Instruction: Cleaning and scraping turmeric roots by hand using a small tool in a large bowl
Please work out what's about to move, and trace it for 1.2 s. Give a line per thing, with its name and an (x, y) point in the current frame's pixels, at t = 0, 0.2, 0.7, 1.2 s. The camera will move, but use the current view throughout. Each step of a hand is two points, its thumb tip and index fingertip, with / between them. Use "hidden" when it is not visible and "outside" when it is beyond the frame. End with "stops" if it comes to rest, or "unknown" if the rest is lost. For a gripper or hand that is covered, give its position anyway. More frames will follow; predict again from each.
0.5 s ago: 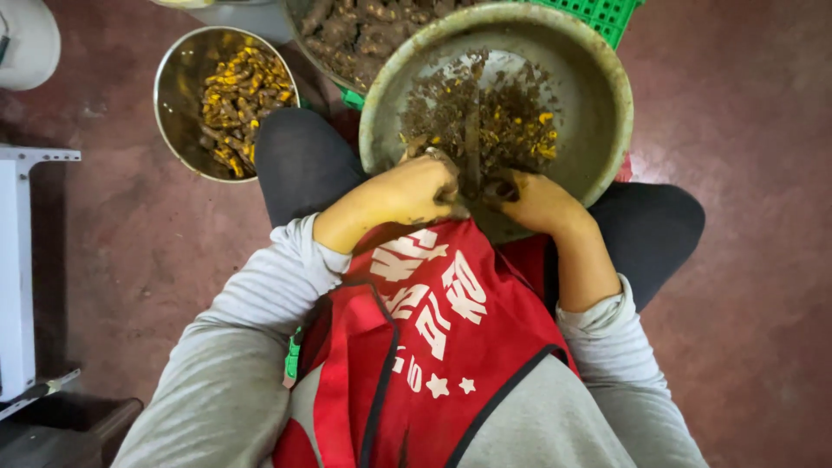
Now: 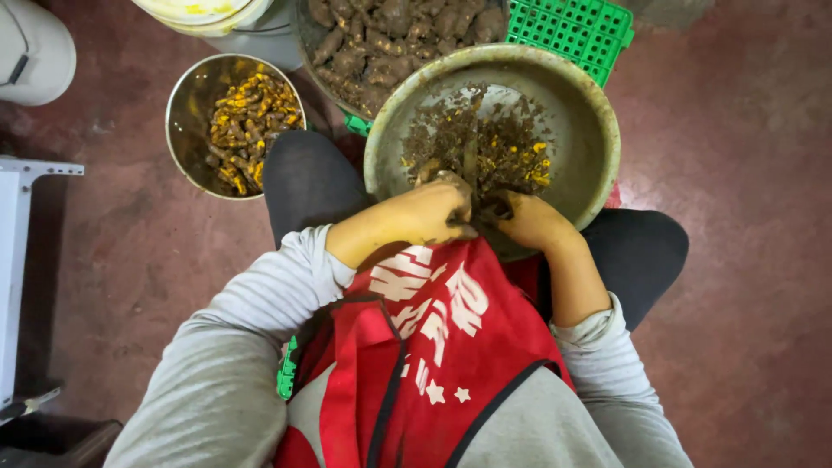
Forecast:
left hand: (473, 238)/(464, 227) (471, 214)/(463, 202) (464, 196)/(478, 186) (483, 215)/(475, 223)

